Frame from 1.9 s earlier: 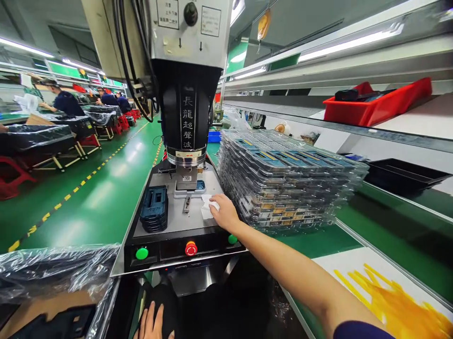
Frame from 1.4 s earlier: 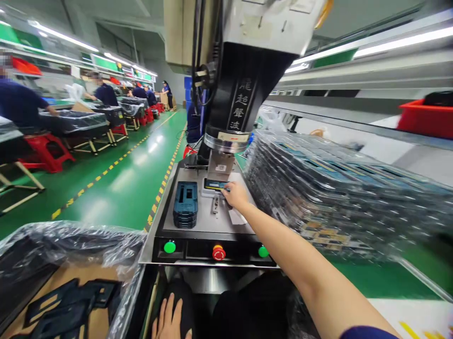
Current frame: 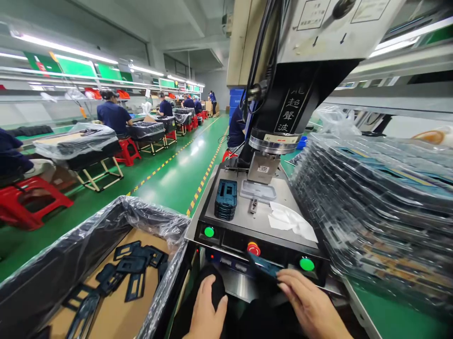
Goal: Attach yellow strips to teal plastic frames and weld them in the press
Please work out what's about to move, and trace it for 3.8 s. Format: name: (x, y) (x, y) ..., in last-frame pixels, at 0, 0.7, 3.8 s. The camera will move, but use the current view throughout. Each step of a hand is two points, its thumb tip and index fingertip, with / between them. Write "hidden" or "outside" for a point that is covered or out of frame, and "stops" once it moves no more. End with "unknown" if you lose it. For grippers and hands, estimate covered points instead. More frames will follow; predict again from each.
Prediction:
teal plastic frame with yellow strip: (265, 266) outside (409, 166)
left hand: (221, 298)/(212, 277) (247, 311)/(242, 320) unknown
right hand: (283, 286)/(277, 281) (260, 324)/(258, 320) (401, 161)/(418, 167)

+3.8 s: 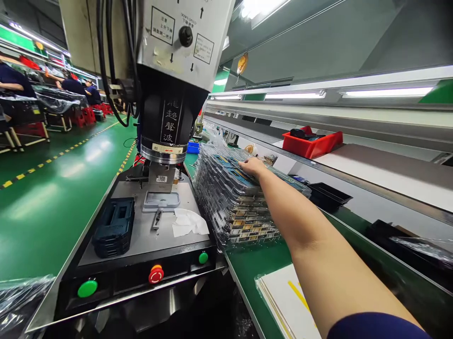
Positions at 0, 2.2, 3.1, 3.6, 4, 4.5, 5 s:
teal plastic frame: (115, 218) (115, 218) (113, 220) outside outside stops
yellow strip: hidden (190, 338) (191, 325) (183, 308) outside outside outside
right hand: (238, 163)/(244, 166) (190, 328)/(184, 329) (191, 311)/(184, 311) (191, 299)/(187, 296) outside outside outside

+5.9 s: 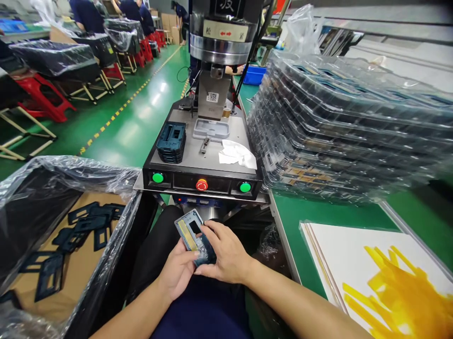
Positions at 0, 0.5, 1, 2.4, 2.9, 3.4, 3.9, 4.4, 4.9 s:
teal plastic frame: (196, 237) (197, 234) (217, 156) (215, 129) (214, 128) (217, 128) stops
yellow strip: (187, 235) (190, 235) (210, 160) (209, 131) (207, 129) (209, 128) (209, 128) hidden hidden
left hand: (200, 251)/(198, 228) (204, 244)/(203, 225) (180, 234)/(182, 222) (178, 228)/(181, 221) (176, 229)/(181, 223) (171, 229)/(176, 219) (173, 200)/(170, 180) (174, 211)/(173, 197) (177, 222)/(175, 209)
right hand: (196, 271)/(200, 228) (207, 257)/(204, 223) (223, 171)/(222, 146) (212, 127)/(215, 125) (211, 129)/(211, 133) (213, 161)/(213, 160) (235, 189)/(234, 191) (234, 189)/(232, 193) (230, 190)/(229, 192)

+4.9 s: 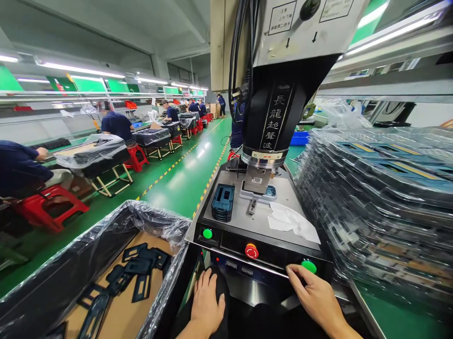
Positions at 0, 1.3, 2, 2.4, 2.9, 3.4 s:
teal plastic frame: (265, 190) (258, 190) (259, 220) (254, 318) outside outside
yellow strip: hidden (252, 191) hidden hidden hidden (254, 335)
left hand: (218, 295)/(215, 275) (218, 290)/(217, 275) (217, 295)/(216, 277) (232, 315)/(225, 287) (252, 333)/(248, 331) (249, 324)/(244, 333)
right hand: (287, 269)/(285, 271) (258, 194)/(260, 195) (269, 237)/(266, 236) (270, 323)/outside (266, 334)/outside outside

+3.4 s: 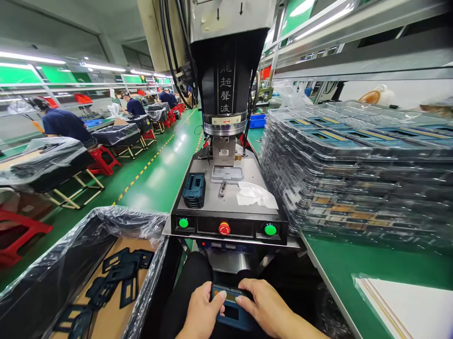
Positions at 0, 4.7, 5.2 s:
right hand: (240, 297)/(240, 298) outside outside

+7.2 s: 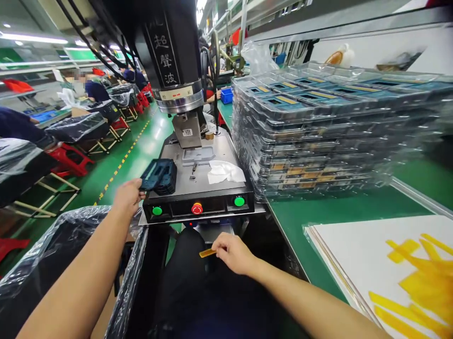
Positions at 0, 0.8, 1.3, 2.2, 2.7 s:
teal plastic frame: (156, 174) (193, 265) (205, 269) (208, 266) (205, 265)
yellow strip: (207, 252) (198, 243) (199, 246) (191, 256) (190, 259)
left hand: (143, 181)/(142, 181) (189, 283)/(190, 254) (196, 272)/(194, 249) (197, 270)/(197, 244) (196, 278)/(198, 243)
right hand: (219, 249)/(213, 252) (208, 247)/(209, 241) (209, 240)/(209, 246) (207, 273)/(196, 265) (198, 285)/(196, 272)

